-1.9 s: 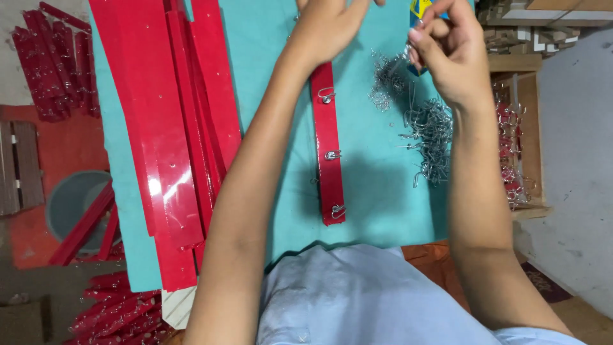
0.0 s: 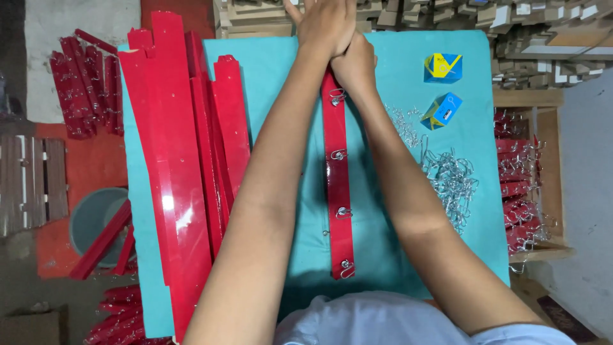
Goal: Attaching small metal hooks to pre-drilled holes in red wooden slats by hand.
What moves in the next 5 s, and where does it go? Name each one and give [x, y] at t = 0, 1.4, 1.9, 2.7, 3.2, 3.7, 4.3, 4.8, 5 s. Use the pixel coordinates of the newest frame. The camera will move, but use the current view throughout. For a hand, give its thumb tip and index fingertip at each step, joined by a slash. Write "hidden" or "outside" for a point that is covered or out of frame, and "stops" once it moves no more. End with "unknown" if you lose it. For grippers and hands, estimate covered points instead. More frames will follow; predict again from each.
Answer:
red slat with hooks: [335, 153] [335, 150] [346, 152] [350, 136] [474, 166] [604, 213] [489, 175] [482, 166] [491, 165]
metal screw hook: hidden [337, 43] [347, 36] [369, 20] [572, 138] outside hidden hidden hidden
left hand: outside/[344, 1] [335, 7]/[325, 36] outside/[344, 3] outside/[361, 4] [532, 58]/[538, 53] [546, 209]/[521, 203] [469, 150]/[464, 147] [461, 149]/[448, 146] [458, 143]/[443, 140]
right hand: [337, 49]/[339, 45] [337, 32]/[341, 30] unknown

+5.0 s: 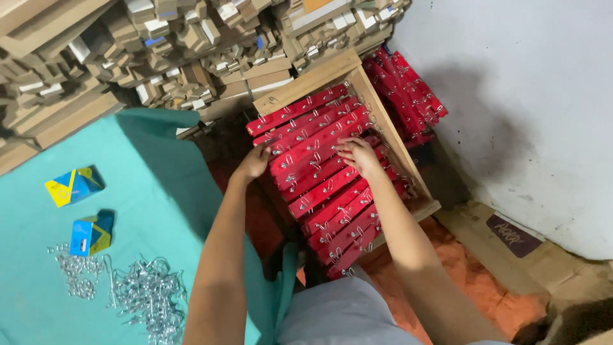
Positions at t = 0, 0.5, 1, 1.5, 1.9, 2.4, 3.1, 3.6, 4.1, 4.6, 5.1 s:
red pre-drilled slat: outside outside outside outside outside outside outside outside [70, 333] outside [55, 344]
small metal screw eye: hidden hidden hidden hidden hidden hidden hidden hidden [95, 262] [46, 267] outside
left hand: [268, 147]/[264, 144] [322, 194]/[326, 178] outside outside outside outside outside outside/[54, 325] [14, 302]/outside [54, 293]/outside [77, 284]/[8, 273]
right hand: [346, 142]/[340, 138] [326, 194]/[319, 185] outside outside outside outside outside/[80, 325] [112, 255]/[97, 249] [100, 258]/[91, 260] [42, 259]/[37, 259] outside

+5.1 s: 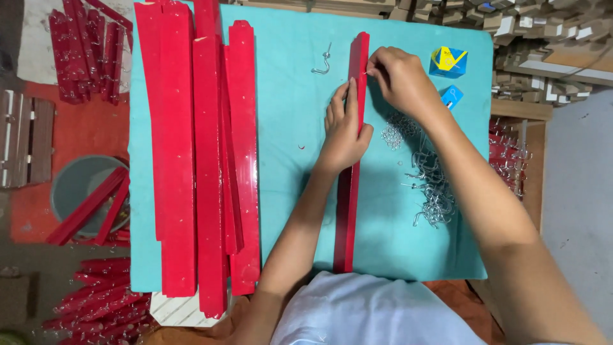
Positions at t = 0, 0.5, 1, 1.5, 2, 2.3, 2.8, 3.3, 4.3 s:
right hand: [374, 71]/[375, 66] [374, 72]/[374, 72] [376, 78]/[374, 71] [376, 83]/[372, 66] [372, 72]/[370, 79] [386, 75]/[384, 66] [369, 74]/[374, 90] [370, 72]/[373, 84] [383, 76]/[379, 70]

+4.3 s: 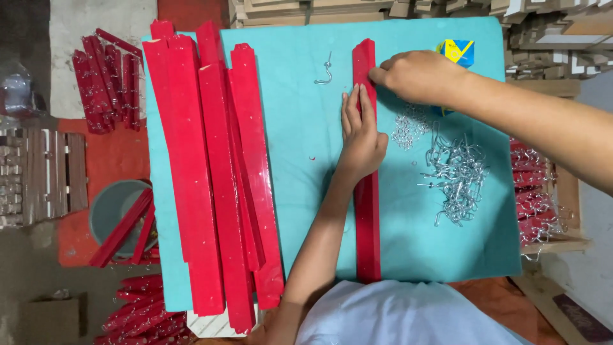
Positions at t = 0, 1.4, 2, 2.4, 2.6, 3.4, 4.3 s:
red pre-drilled slat: [367, 161] [365, 159] [365, 160] [364, 160] [364, 158] [387, 148] [387, 161]
small metal screw eye: hidden hidden hidden hidden hidden [413, 193] [407, 229]
left hand: [377, 133]/[365, 92] [377, 131]/[367, 90] [375, 132]/[365, 91] [375, 133]/[366, 92] [372, 130]/[361, 87] [403, 209]/[379, 157] [397, 256]/[389, 213]
right hand: [391, 81]/[386, 75] [374, 75]/[379, 91] [374, 81]/[388, 93] [380, 77]/[389, 86] [400, 95]/[408, 85] [418, 195]/[415, 190] [414, 233]/[415, 230]

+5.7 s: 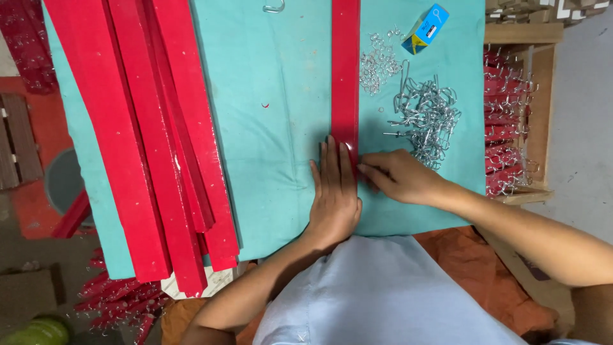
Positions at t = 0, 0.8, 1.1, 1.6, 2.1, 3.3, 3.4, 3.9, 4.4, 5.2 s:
right hand: [366, 170]/[362, 179] [364, 165]/[365, 183] [372, 171]/[364, 162] [372, 172]/[367, 170] [362, 170]/[364, 178] [370, 169]/[367, 168] [369, 166]/[368, 163] [369, 166]/[366, 164] [363, 170]/[362, 169] [367, 163]/[357, 158]

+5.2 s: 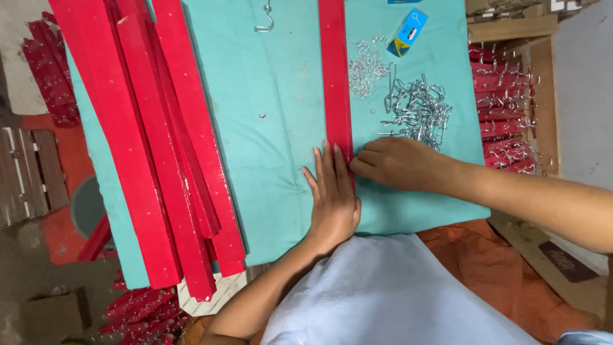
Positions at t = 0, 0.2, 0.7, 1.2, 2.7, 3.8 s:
red pre-drilled slat: [336, 97] [337, 96] [338, 94] [307, 105] [317, 86] [319, 97]
metal screw hook: hidden hidden hidden hidden [338, 138] [341, 195]
left hand: [347, 196]/[338, 150] [347, 196]/[339, 150] [363, 206]/[335, 148] [331, 180]/[264, 131] [308, 155]/[301, 134] [313, 155]/[306, 140]
right hand: [364, 165]/[354, 161] [357, 164]/[357, 178] [337, 151]/[352, 144] [439, 155]/[431, 131] [342, 142]/[338, 133] [342, 196]/[338, 195]

